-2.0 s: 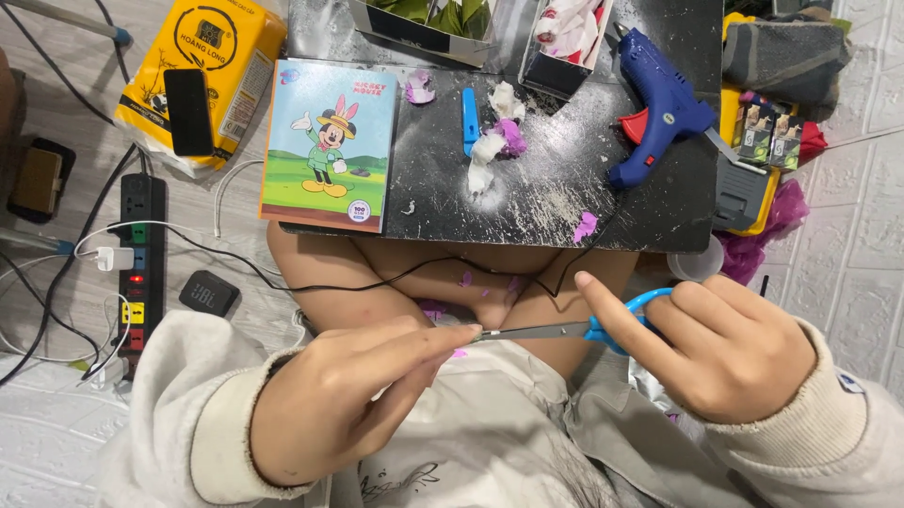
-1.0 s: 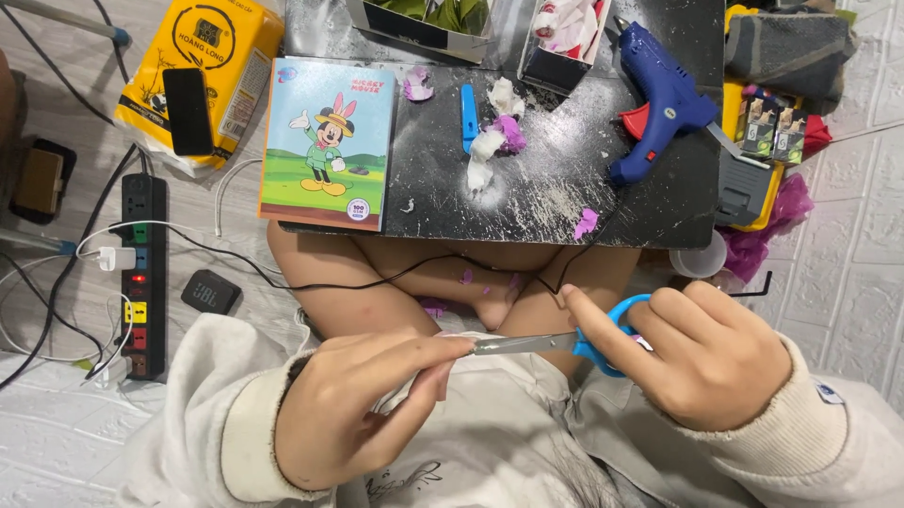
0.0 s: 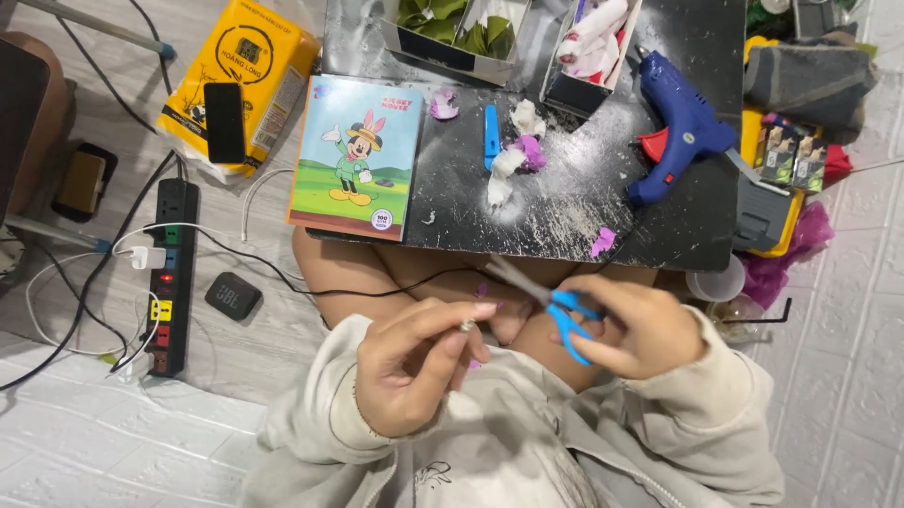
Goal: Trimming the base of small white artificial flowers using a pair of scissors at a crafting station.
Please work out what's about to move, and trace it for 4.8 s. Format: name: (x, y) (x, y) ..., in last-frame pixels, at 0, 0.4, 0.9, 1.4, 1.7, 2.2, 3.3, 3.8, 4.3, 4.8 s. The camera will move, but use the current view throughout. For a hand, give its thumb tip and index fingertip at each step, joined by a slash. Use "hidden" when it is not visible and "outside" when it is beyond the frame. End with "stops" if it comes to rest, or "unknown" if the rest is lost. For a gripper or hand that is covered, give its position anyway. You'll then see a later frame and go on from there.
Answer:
blue-handled scissors: (554, 302) (572, 333) (560, 339) (559, 318) (545, 322) (531, 321) (522, 320) (525, 326) (524, 328) (534, 323)
small white artificial flower with green stem: (468, 325) (471, 323) (472, 326) (482, 310) (472, 312) (454, 315) (447, 321) (449, 337) (448, 340) (449, 327)
left hand: (462, 341)/(483, 315) (462, 342)/(489, 313) (462, 338)/(486, 314) (474, 337)/(491, 302) (468, 329)/(480, 302) (459, 326)/(471, 309) (456, 332)/(459, 305) (464, 346)/(461, 322) (466, 350)/(457, 331) (463, 343)/(456, 315)
right hand: (572, 342)/(568, 295) (565, 365)/(577, 299) (563, 362)/(573, 303) (551, 334)/(580, 278) (535, 340)/(570, 280) (507, 321)/(560, 281) (507, 337)/(543, 278) (511, 331)/(542, 281) (513, 334)/(539, 284) (530, 331)/(547, 281)

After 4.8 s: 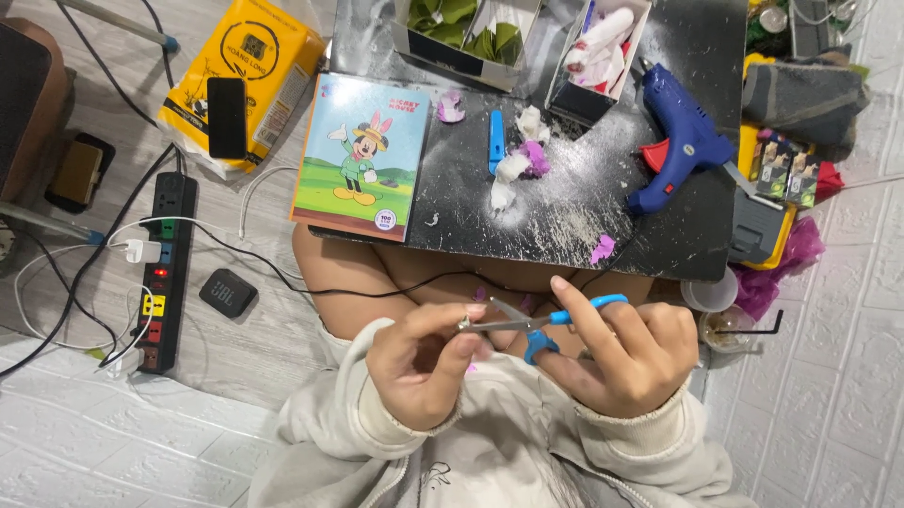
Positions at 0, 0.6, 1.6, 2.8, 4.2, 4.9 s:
small white artificial flower with green stem: (463, 323) (463, 341) (457, 328) (487, 336) (473, 320) (490, 327)
left hand: (476, 339)/(472, 311) (486, 349)/(484, 331) (482, 339)/(474, 319) (479, 351)/(478, 327) (487, 337)/(452, 331) (481, 340)/(486, 323)
right hand: (540, 330)/(560, 281) (530, 348)/(571, 286) (526, 339)/(563, 284) (534, 343)/(564, 288) (526, 341)/(572, 294) (525, 344)/(563, 290)

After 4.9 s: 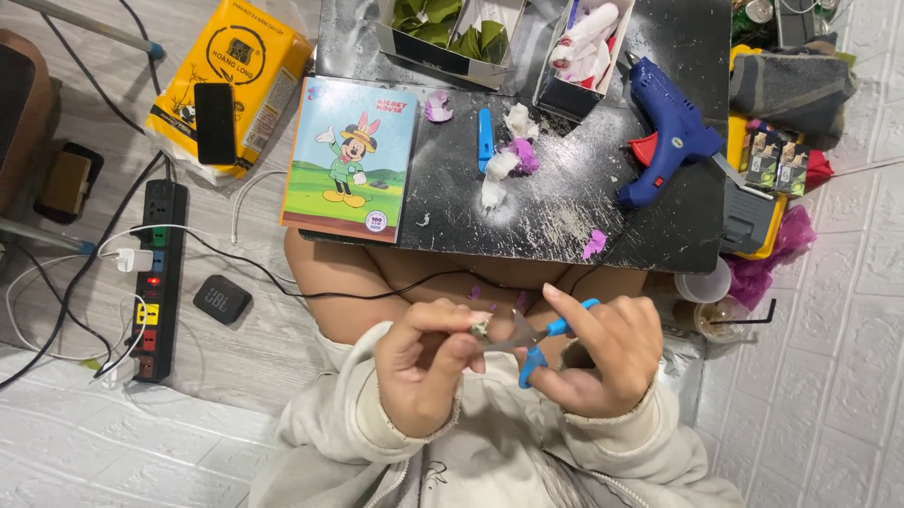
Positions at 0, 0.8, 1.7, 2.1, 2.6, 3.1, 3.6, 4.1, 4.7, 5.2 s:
blue-handled scissors: (540, 336) (547, 337) (533, 338) (541, 315) (542, 320) (539, 317) (536, 320) (525, 310) (535, 320) (534, 325)
small white artificial flower with green stem: (479, 327) (480, 340) (468, 335) (461, 303) (475, 327) (470, 318) (468, 331) (455, 299) (467, 317) (480, 325)
left hand: (471, 341)/(475, 324) (483, 350)/(478, 327) (481, 341)/(465, 334) (467, 334)/(477, 278) (486, 336)/(492, 311) (477, 327)/(489, 303) (487, 336)/(485, 314) (474, 316)/(462, 286) (476, 335)/(468, 306) (486, 338)/(480, 313)
right hand: (517, 343)/(552, 289) (523, 344)/(574, 290) (514, 344)/(557, 293) (525, 329)/(556, 274) (525, 329)/(560, 275) (537, 330)/(556, 272) (511, 327)/(559, 273) (511, 322)/(552, 270) (529, 330)/(556, 277) (511, 344)/(558, 283)

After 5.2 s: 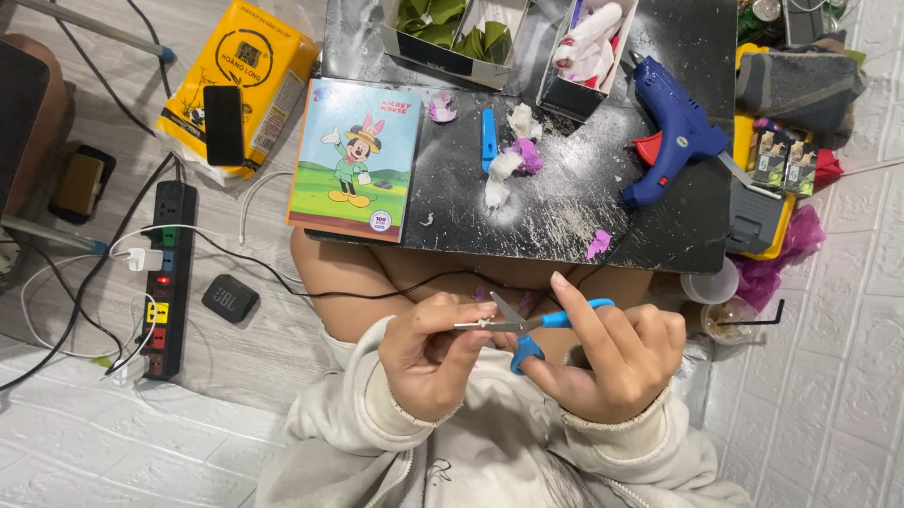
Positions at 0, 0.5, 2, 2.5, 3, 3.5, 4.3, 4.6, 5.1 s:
blue-handled scissors: (537, 323) (530, 325) (541, 353) (531, 351) (526, 340) (538, 373) (528, 368) (525, 366) (542, 352)
small white artificial flower with green stem: (483, 322) (477, 321) (496, 350) (505, 329) (500, 318) (485, 374) (492, 335) (490, 339) (497, 353)
left hand: (489, 335)/(483, 310) (485, 335)/(471, 314) (484, 349)/(486, 342) (493, 338)/(493, 327) (486, 346)/(482, 325) (453, 366)/(464, 367) (475, 343)/(479, 327) (470, 343)/(475, 323) (475, 361)/(494, 362)
right hand: (514, 341)/(560, 281) (507, 339)/(553, 281) (534, 376)/(531, 318) (505, 359)/(519, 318) (509, 349)/(521, 312) (543, 384)/(531, 340) (531, 418)/(508, 367) (518, 410)/(511, 355) (541, 361)/(532, 317)

